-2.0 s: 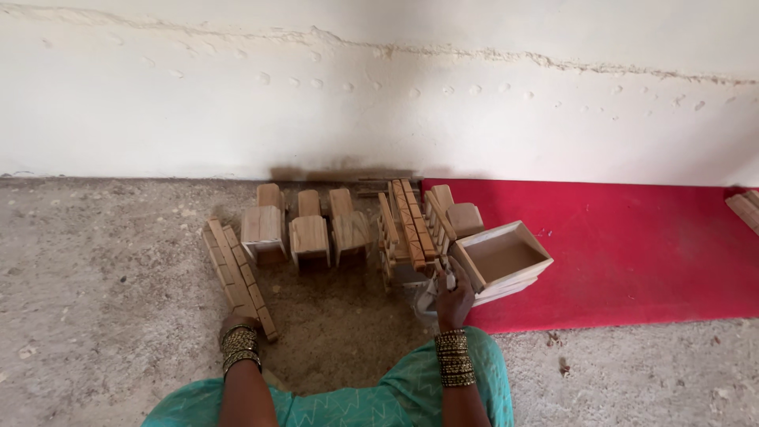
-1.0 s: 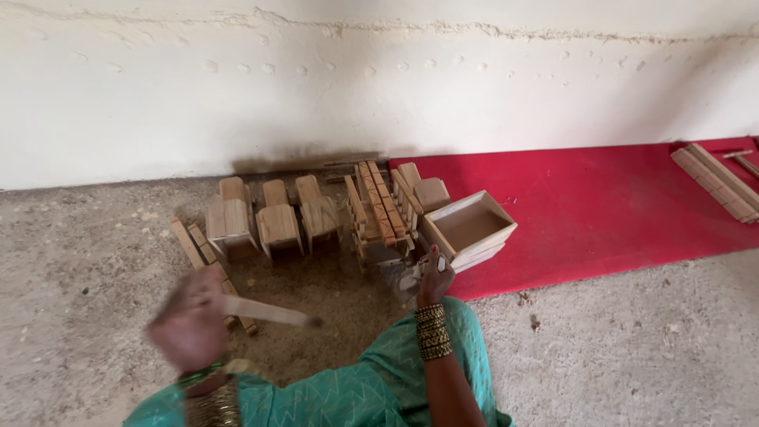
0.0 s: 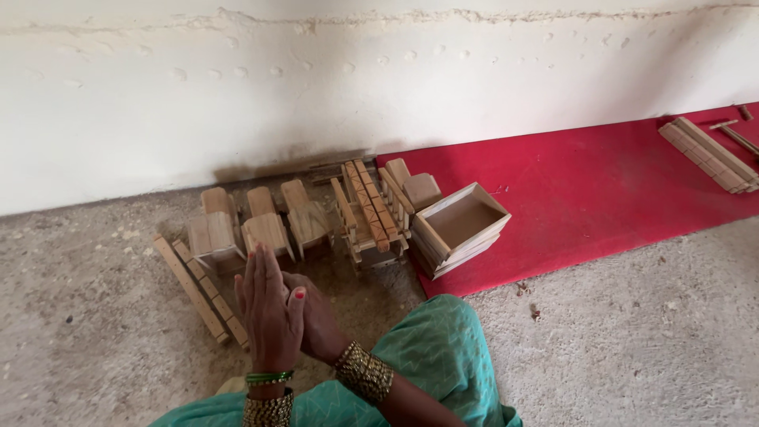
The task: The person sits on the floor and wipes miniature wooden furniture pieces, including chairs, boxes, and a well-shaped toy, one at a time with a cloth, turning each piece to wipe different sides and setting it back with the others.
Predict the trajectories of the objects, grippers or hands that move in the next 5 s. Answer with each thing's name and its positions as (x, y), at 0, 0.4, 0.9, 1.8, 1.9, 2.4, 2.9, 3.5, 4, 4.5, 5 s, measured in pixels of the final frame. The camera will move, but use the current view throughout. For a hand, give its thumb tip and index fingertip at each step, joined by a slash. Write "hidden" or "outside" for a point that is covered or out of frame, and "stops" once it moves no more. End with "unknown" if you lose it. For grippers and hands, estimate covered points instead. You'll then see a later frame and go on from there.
grooved wooden stick: (276, 313) (258, 309) (237, 305) (230, 289) (268, 258) (383, 203) (372, 200) (377, 199) (371, 197) (365, 196) (360, 197)
grooved wooden stick: (210, 292) (210, 292) (210, 292) (210, 292) (210, 292) (210, 292) (210, 292) (90, 351) (46, 366) outside (76, 391)
small white cloth: hidden hidden hidden (311, 335) (332, 316) (407, 254) (392, 245) (394, 246) (391, 247) (395, 250) (380, 264)
left hand: (301, 285)/(267, 249) (302, 280)/(258, 250) (239, 278)/(210, 271) (230, 272)/(230, 256) (255, 268)/(250, 248) (249, 283)/(235, 281) (247, 300)/(217, 305) (242, 327)/(194, 320) (185, 321)/(180, 343) (155, 304)/(118, 311) (268, 274)/(256, 268)
right hand: (266, 313)/(270, 279) (269, 295)/(276, 290) (250, 303)/(242, 297) (296, 321)/(300, 301) (322, 296)/(325, 280) (399, 235)/(412, 230) (383, 228)/(394, 214) (382, 227)/(394, 211) (377, 229)/(391, 210) (387, 232)/(401, 215) (367, 246)/(366, 233)

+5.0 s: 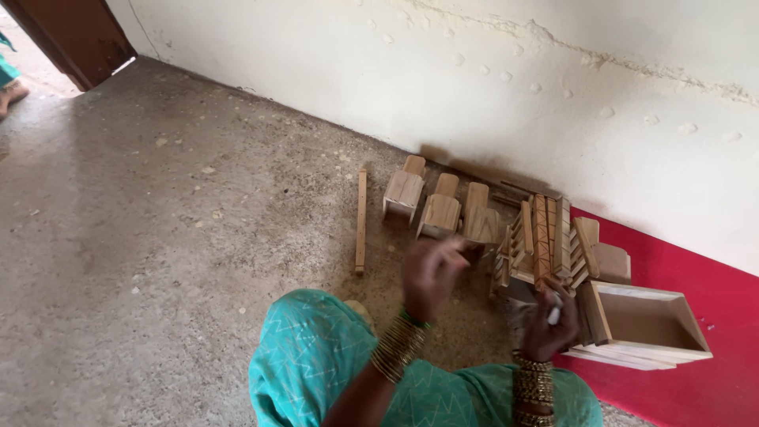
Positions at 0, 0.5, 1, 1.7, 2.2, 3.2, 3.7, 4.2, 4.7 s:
grooved wooden stick: (452, 251) (480, 281) (405, 263) (376, 271) (470, 225) (555, 244) (528, 245) (521, 244) (521, 241)
small white cloth: (550, 313) hidden hidden (447, 315) (479, 329) (537, 318) (515, 301) (511, 303) (508, 300)
left hand: (460, 254)/(455, 244) (499, 294)/(497, 270) (418, 248)/(407, 235) (346, 242)/(342, 232) (343, 235)/(335, 221) (380, 239)/(365, 227) (400, 242)/(378, 227) (399, 251)/(377, 238) (397, 250)/(366, 240)
right hand: (549, 289)/(553, 278) (462, 292)/(464, 272) (408, 310)/(416, 298) (437, 307)/(443, 292) (474, 307)/(495, 287) (541, 298)/(562, 297) (512, 280)/(538, 277) (508, 292)/(523, 275) (521, 288)/(528, 266)

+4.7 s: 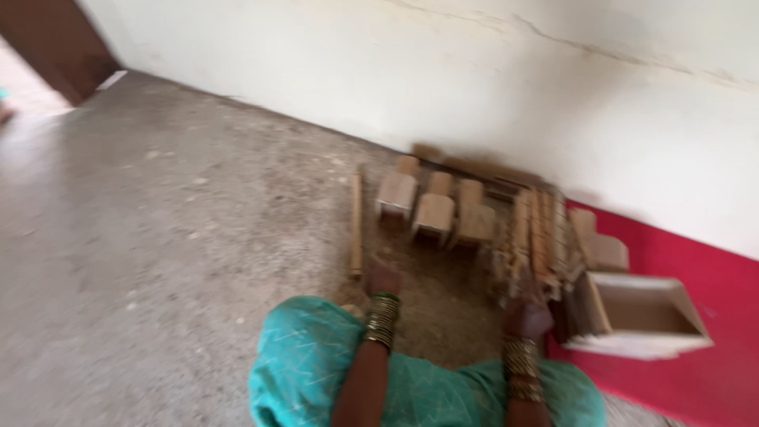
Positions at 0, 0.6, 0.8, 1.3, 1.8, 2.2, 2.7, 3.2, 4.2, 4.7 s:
grooved wooden stick: (357, 224) (363, 215) (364, 214) (364, 217) (366, 220) (366, 220) (363, 210) (351, 221) (409, 266) (355, 262)
small white cloth: (512, 293) (508, 289) (508, 287) (507, 286) (511, 289) (509, 287) (508, 289) (508, 297) (429, 303) (427, 305)
left hand: (398, 248)/(366, 239) (373, 258)/(346, 247) (368, 259)/(346, 247) (367, 265)/(346, 251) (368, 266)/(348, 254) (368, 266)/(349, 255) (357, 230)/(346, 228) (360, 221)/(349, 208) (419, 243)/(416, 234) (305, 227)/(324, 223)
right hand: (524, 280)/(530, 257) (509, 281)/(526, 254) (517, 285)/(525, 255) (512, 286)/(522, 258) (511, 274)/(522, 263) (512, 278)/(520, 266) (512, 281)/(530, 260) (509, 280)/(512, 278) (416, 305)/(426, 291) (420, 315)/(425, 291)

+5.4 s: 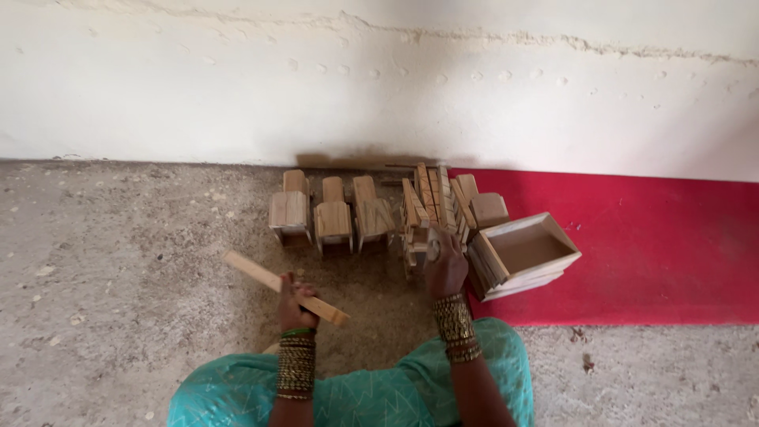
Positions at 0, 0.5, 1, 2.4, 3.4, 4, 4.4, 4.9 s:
grooved wooden stick: (415, 206) (423, 204) (364, 216) (320, 252) (385, 212) (421, 200) stops
grooved wooden stick: (285, 287) (321, 282) (324, 267) (299, 265) (370, 215) (409, 201) stops
small white cloth: (431, 248) (432, 223) (415, 307) (393, 330) (411, 319) (451, 287) (476, 268) (505, 244)
left hand: (276, 260)/(288, 256) (314, 256)/(325, 253) (310, 251)/(325, 233) (288, 250)/(309, 247) (414, 232)/(410, 222) (450, 230)/(423, 216) (441, 238)/(419, 219) (434, 250)/(419, 223)
right hand: (426, 237)/(431, 214) (433, 220)/(442, 204) (409, 287)/(412, 292) (371, 319)/(380, 321) (399, 298)/(409, 275) (424, 244)/(434, 221) (412, 243)/(434, 207) (493, 233)/(516, 226)

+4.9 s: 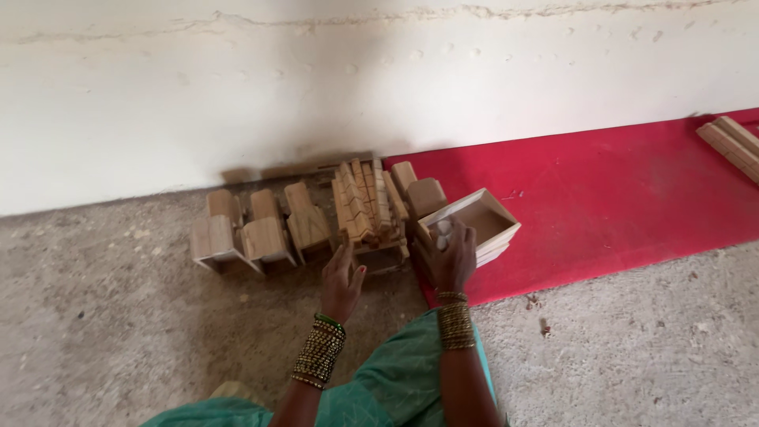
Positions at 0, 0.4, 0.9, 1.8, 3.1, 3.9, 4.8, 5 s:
small white cloth: (442, 234) (428, 241) (466, 239) (362, 266) (290, 313) (323, 321) (375, 263) (349, 263)
shallow wooden box: (474, 221) (471, 225) (498, 217) (333, 304) (295, 300) (308, 283) (344, 254) (319, 270)
left hand: (372, 255)/(355, 229) (356, 283)/(345, 257) (316, 304)/(310, 281) (322, 314)/(295, 294) (298, 300)/(278, 282) (299, 305)/(264, 279) (289, 298)/(265, 283) (317, 304)/(241, 267)
right hand: (429, 224)/(449, 213) (398, 233)/(437, 232) (458, 221)/(469, 219) (341, 264)/(340, 246) (271, 293)/(277, 268) (321, 281)/(304, 278) (344, 274)/(362, 251) (327, 282)/(338, 275)

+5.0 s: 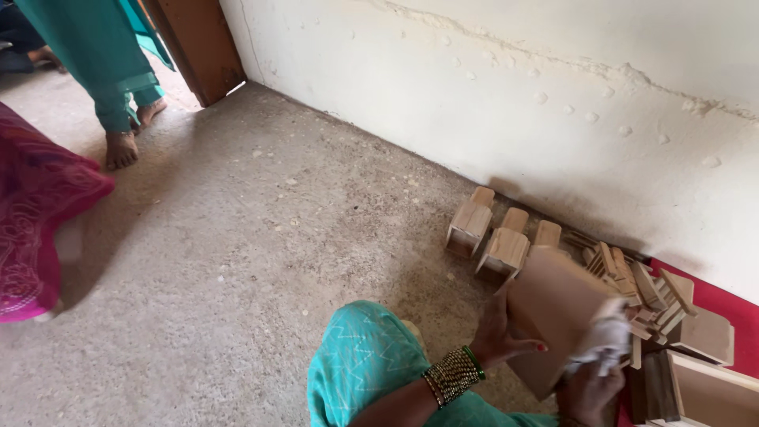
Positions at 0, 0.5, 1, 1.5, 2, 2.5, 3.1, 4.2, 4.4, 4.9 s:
small white cloth: (602, 338) (559, 334) (542, 304) (487, 285) (441, 343) (511, 341) (680, 388) (681, 392) (629, 344) (479, 323)
shallow wooden box: (555, 318) (524, 313) (489, 310) (483, 313) (479, 314) (475, 284) (402, 254) (388, 264) stops
shallow wooden box: (716, 395) (716, 395) (716, 395) (716, 395) (716, 395) (716, 395) (723, 400) (578, 360) (548, 335) (500, 282)
left hand: (553, 345)/(510, 268) (538, 336)/(494, 253) (484, 303)/(481, 259) (470, 307)/(472, 267) (466, 295)/(464, 256) (465, 270)/(444, 267) (382, 233)/(379, 231) (523, 359)/(555, 293) (521, 341)/(530, 307) (474, 248)/(492, 264)
right hand: (568, 335)/(579, 338) (555, 337)/(546, 336) (532, 315)/(544, 300) (478, 309)/(481, 290) (428, 368)/(439, 334) (499, 334)/(504, 326) (710, 376)/(716, 380) (659, 352)/(659, 348) (619, 329)/(615, 320) (469, 316)/(460, 286)

